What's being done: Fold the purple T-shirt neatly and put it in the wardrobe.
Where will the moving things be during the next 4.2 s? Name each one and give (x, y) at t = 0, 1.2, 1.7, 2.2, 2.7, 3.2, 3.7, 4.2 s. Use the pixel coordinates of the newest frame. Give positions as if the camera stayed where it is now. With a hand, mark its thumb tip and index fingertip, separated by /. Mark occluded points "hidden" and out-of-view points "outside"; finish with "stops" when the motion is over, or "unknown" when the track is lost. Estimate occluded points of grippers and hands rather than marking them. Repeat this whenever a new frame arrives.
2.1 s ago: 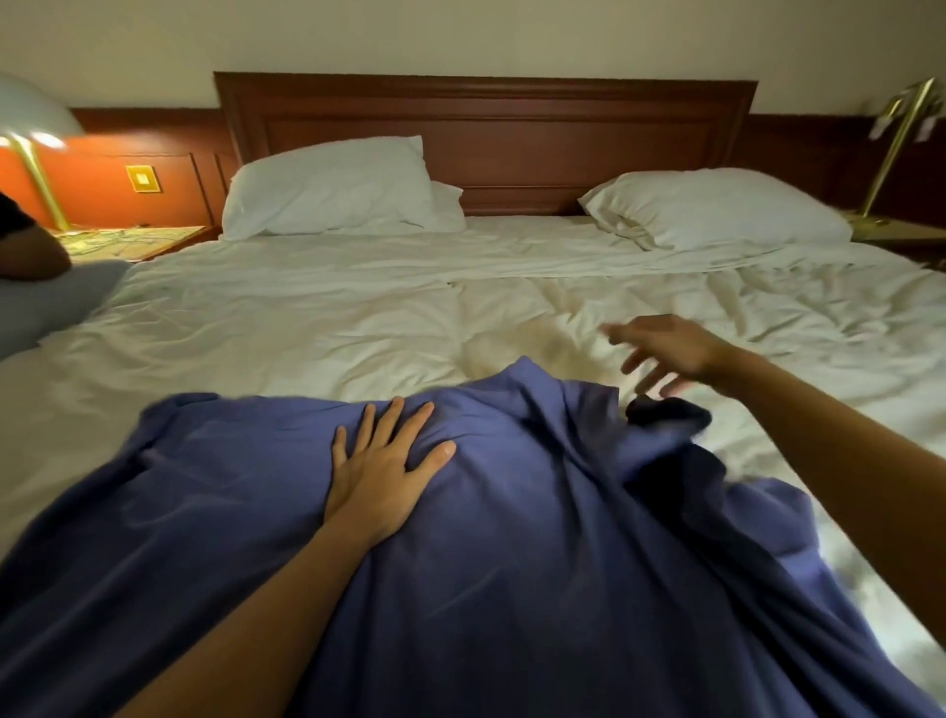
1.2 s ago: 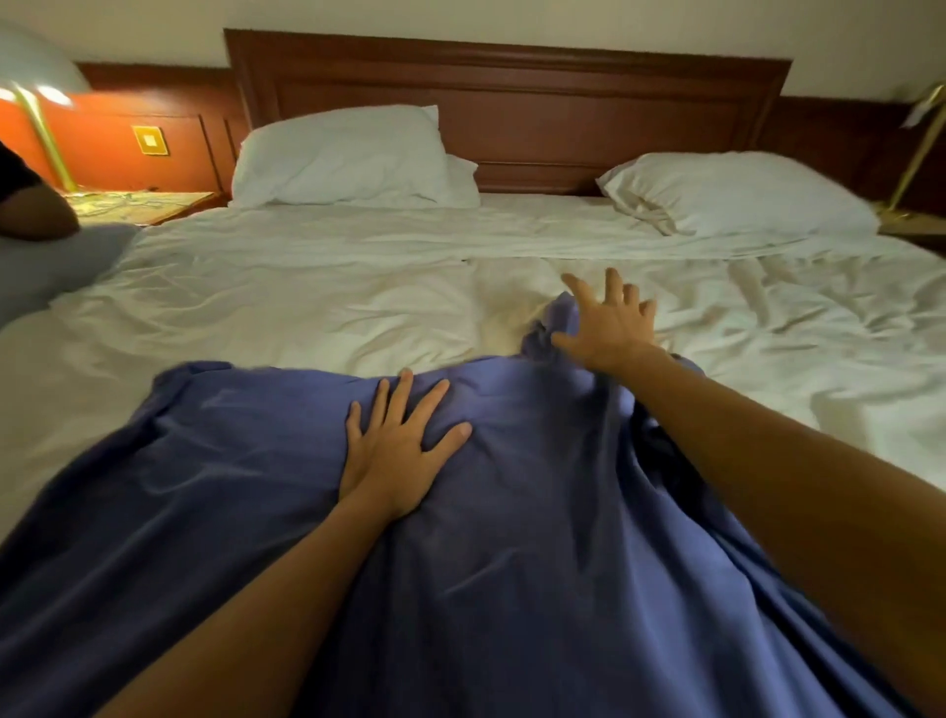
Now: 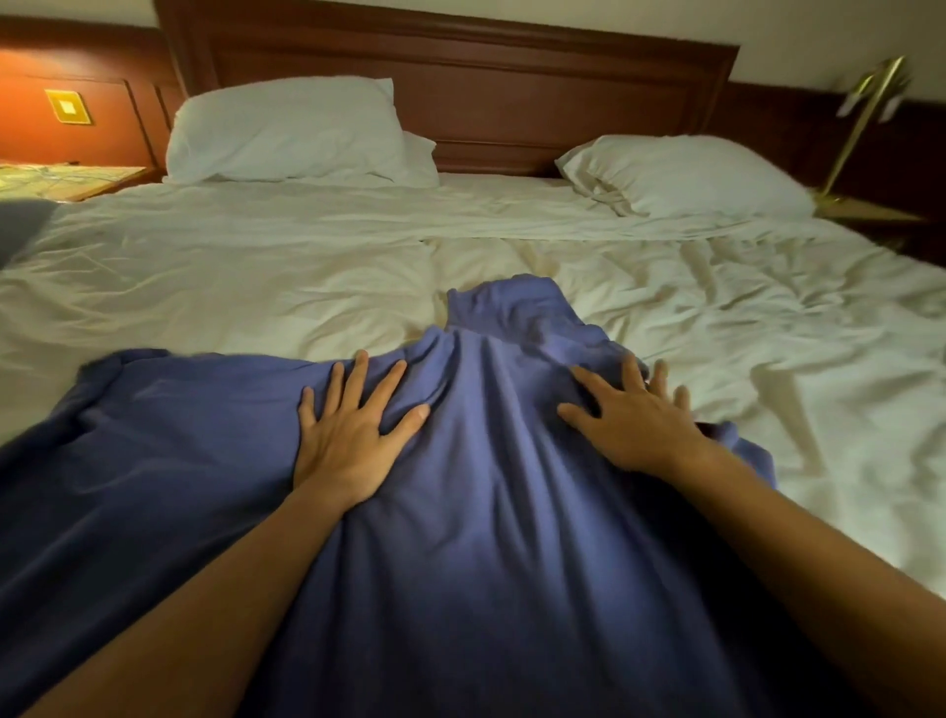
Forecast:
purple polo T-shirt: (436, 533) (472, 574) (467, 608) (474, 622) (466, 651) (444, 678) (444, 650) (441, 654)
left hand: (418, 411)/(396, 358) (379, 473)/(349, 421) outside/(356, 603) outside outside outside unknown
right hand: (563, 403)/(578, 362) (848, 438)/(868, 435) outside outside outside unknown

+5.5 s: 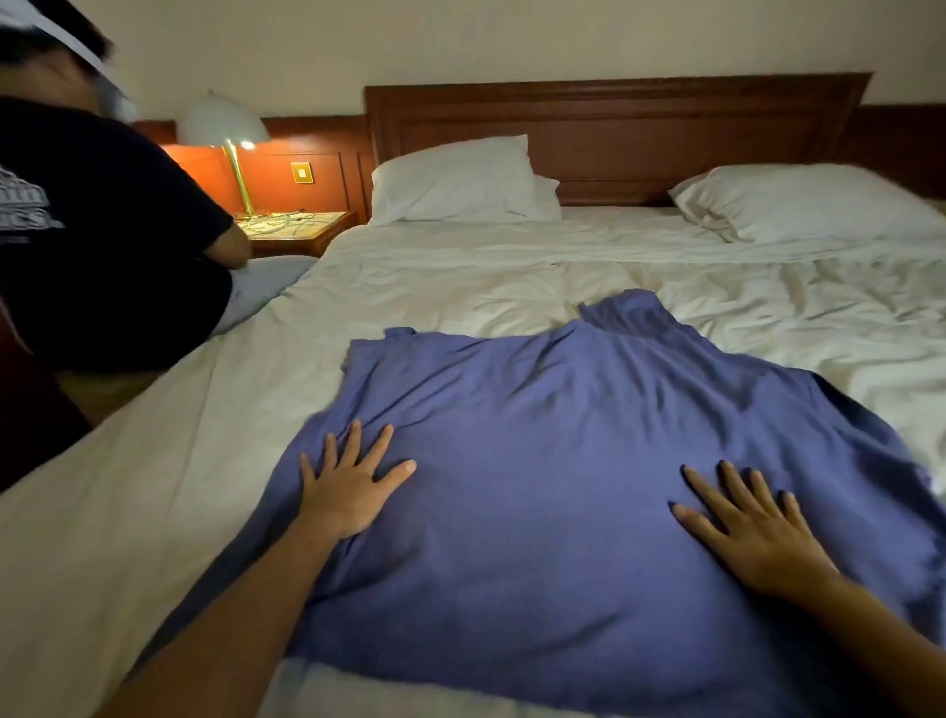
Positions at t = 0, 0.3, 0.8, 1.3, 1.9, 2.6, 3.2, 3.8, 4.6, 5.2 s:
purple polo T-shirt: (547, 481) (538, 464) (538, 464) (538, 464) (538, 464) (568, 450) (574, 431) (565, 426) (567, 419) (568, 493)
left hand: (409, 465)/(384, 427) (461, 401)/(456, 370) (452, 351)/(443, 323) (451, 381)/(447, 352) (353, 539)/(362, 488) (253, 611)/(313, 590) (327, 407)/(331, 420) (345, 417)/(336, 425) (348, 503)/(379, 451) (233, 617)/(205, 626)
right hand: (697, 515)/(679, 473) (605, 415)/(605, 381) (611, 350)/(609, 332) (625, 376)/(633, 353) (774, 583)/(770, 534) outside (803, 442)/(827, 433) (789, 472)/(828, 439) (844, 541)/(793, 495) outside/(935, 676)

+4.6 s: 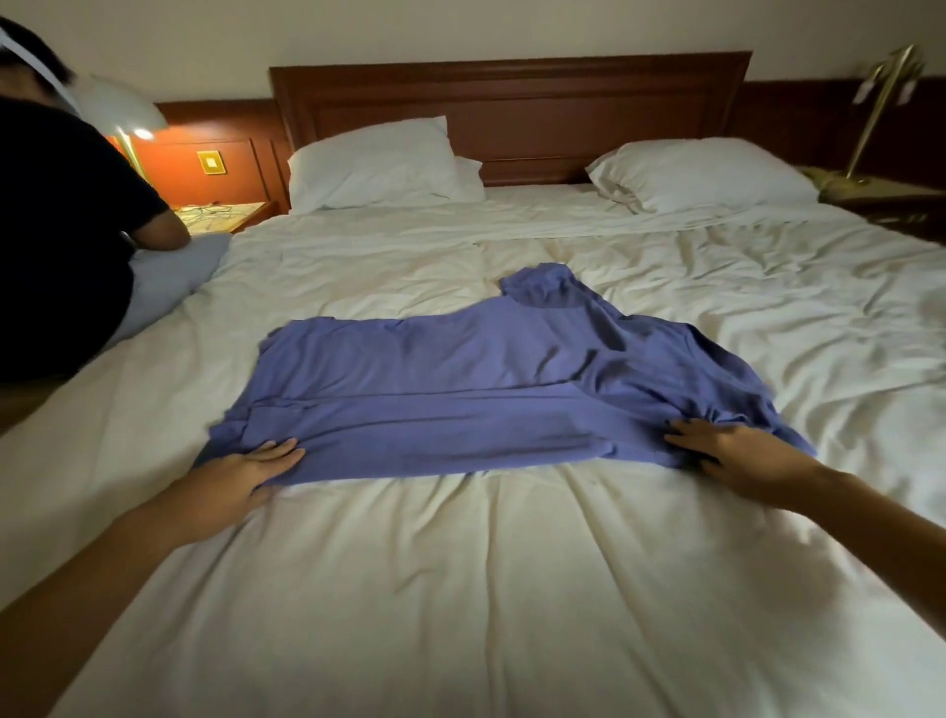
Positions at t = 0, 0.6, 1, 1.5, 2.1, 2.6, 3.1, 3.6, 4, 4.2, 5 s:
purple polo T-shirt: (488, 388) (485, 452) (482, 464) (469, 467) (461, 471) (456, 472) (449, 471) (460, 482) (456, 487) (456, 487) (483, 512)
left hand: (269, 484)/(297, 432) (156, 601)/(126, 614) (281, 491)/(278, 461) (274, 489)/(244, 512) (275, 490)/(243, 514) (270, 502)/(249, 501) (355, 471)/(362, 440) (377, 434)/(357, 396) (370, 413)/(351, 380) (371, 401)/(348, 362) (255, 469)/(312, 433)
right hand: (700, 458)/(664, 426) (795, 548)/(747, 546) (711, 463)/(714, 425) (702, 419)/(719, 428) (635, 422)/(662, 402) (702, 559)/(688, 515) (596, 487)/(587, 470) (701, 383)/(718, 389) (591, 371)/(584, 338) (483, 374)/(480, 335) (689, 481)/(667, 454)

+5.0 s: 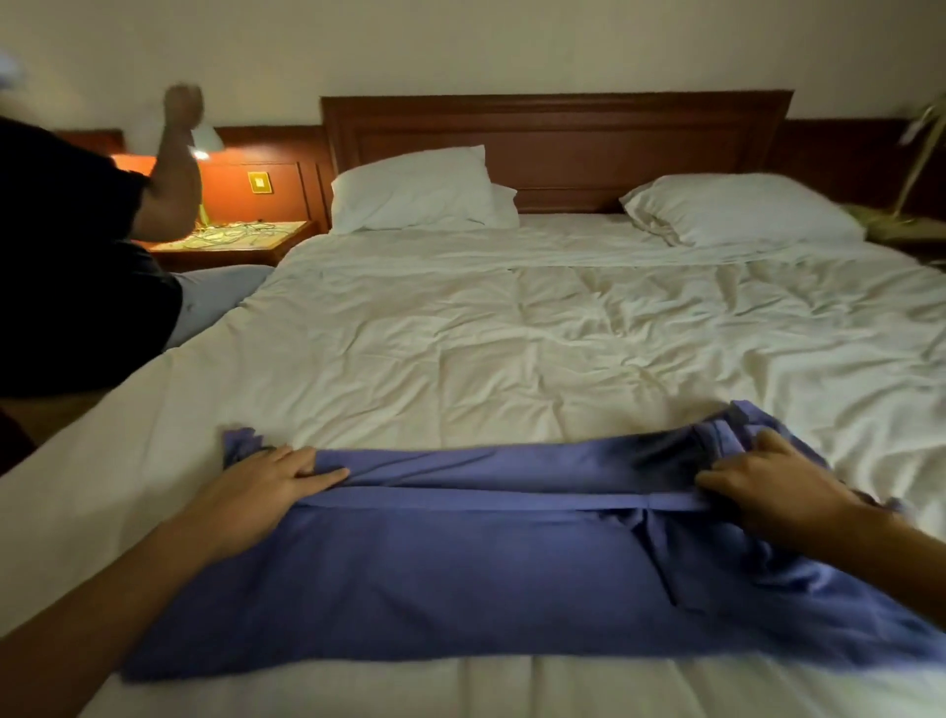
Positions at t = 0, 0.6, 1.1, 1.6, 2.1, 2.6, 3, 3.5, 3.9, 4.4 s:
purple polo T-shirt: (517, 548) (519, 544) (507, 551) (503, 546) (517, 546) (503, 546) (513, 546) (557, 548) (655, 537) (657, 547)
left hand: (294, 488)/(352, 454) (278, 501)/(298, 469) (301, 475)/(301, 461) (269, 509)/(265, 494) (331, 482)/(323, 466) (296, 495)/(278, 457) (244, 498)/(220, 480) (250, 461)/(260, 455) (586, 463)/(595, 431) (478, 589)/(482, 531)
right hand: (745, 533)/(722, 501) (715, 474)/(712, 474) (631, 459)/(629, 431) (553, 512)/(544, 507) (543, 491)/(546, 494) (534, 493)/(540, 458) (399, 535)/(420, 484) (440, 549)/(441, 499) (641, 473)/(629, 461) (542, 553)/(549, 495)

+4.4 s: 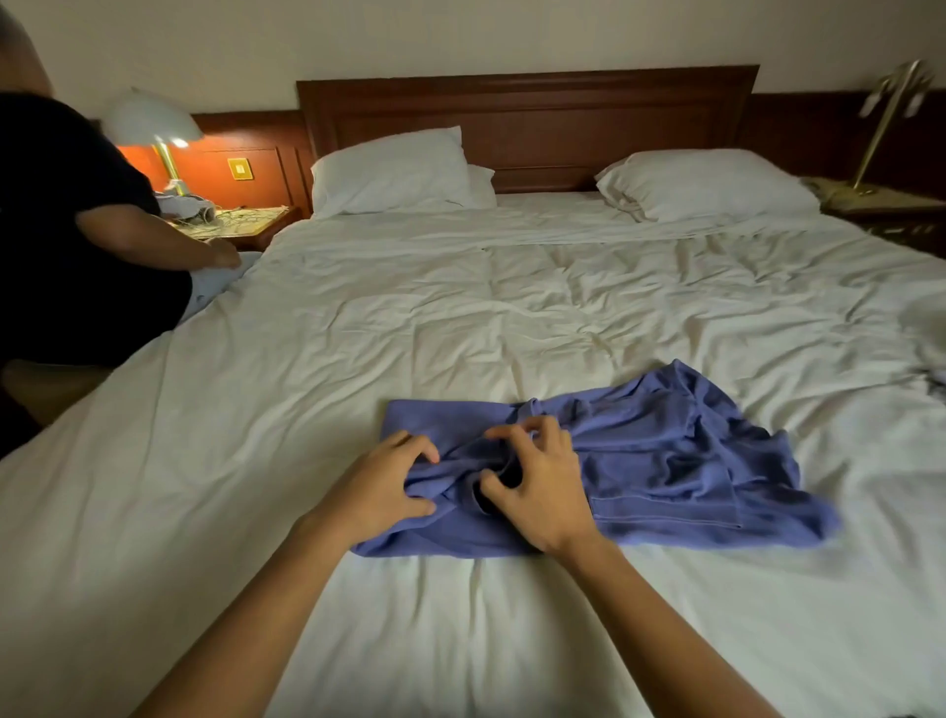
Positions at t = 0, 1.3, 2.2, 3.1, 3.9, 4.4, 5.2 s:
purple polo T-shirt: (584, 474) (586, 474) (590, 478) (599, 482) (559, 488) (550, 470) (469, 494)
left hand: (433, 506)/(437, 463) (434, 450)/(431, 431) (452, 450)/(445, 420) (453, 449)/(451, 431) (560, 462)/(551, 420) (465, 400)/(478, 396) (408, 443)/(385, 427)
right hand: (481, 474)/(490, 431) (527, 488)/(563, 509) (504, 485)/(510, 460) (526, 438)/(532, 436) (657, 395)/(686, 391) (581, 356)/(576, 347) (508, 426)/(500, 398)

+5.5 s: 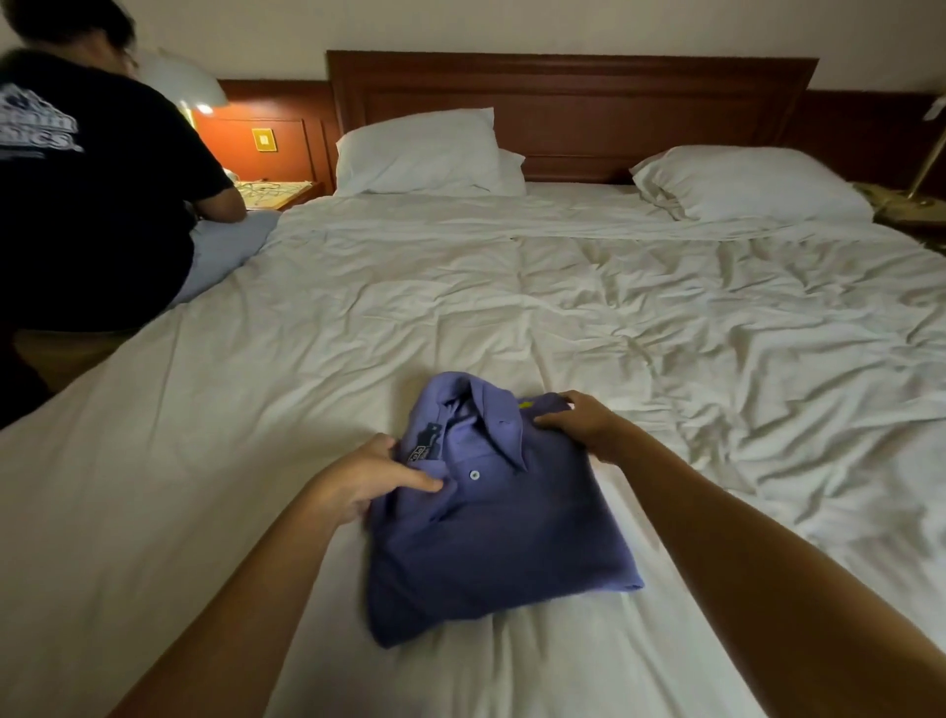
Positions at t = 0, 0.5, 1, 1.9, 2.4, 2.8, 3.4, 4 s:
purple polo T-shirt: (495, 511) (553, 493) (561, 509) (539, 553) (543, 555) (544, 555) (539, 563) (532, 561)
left hand: (442, 490)/(423, 467) (513, 403)/(477, 350) (494, 494)/(465, 467) (498, 422)/(506, 438) (527, 429)/(503, 410) (544, 487)/(519, 497) (509, 411)/(489, 426) (477, 465)/(495, 455)
right hand: (542, 429)/(540, 414) (665, 523)/(681, 490) (652, 528)/(673, 491) (653, 425)/(651, 442) (607, 504)/(640, 479) (668, 524)/(667, 510) (584, 442)/(599, 451) (546, 468)/(535, 445)

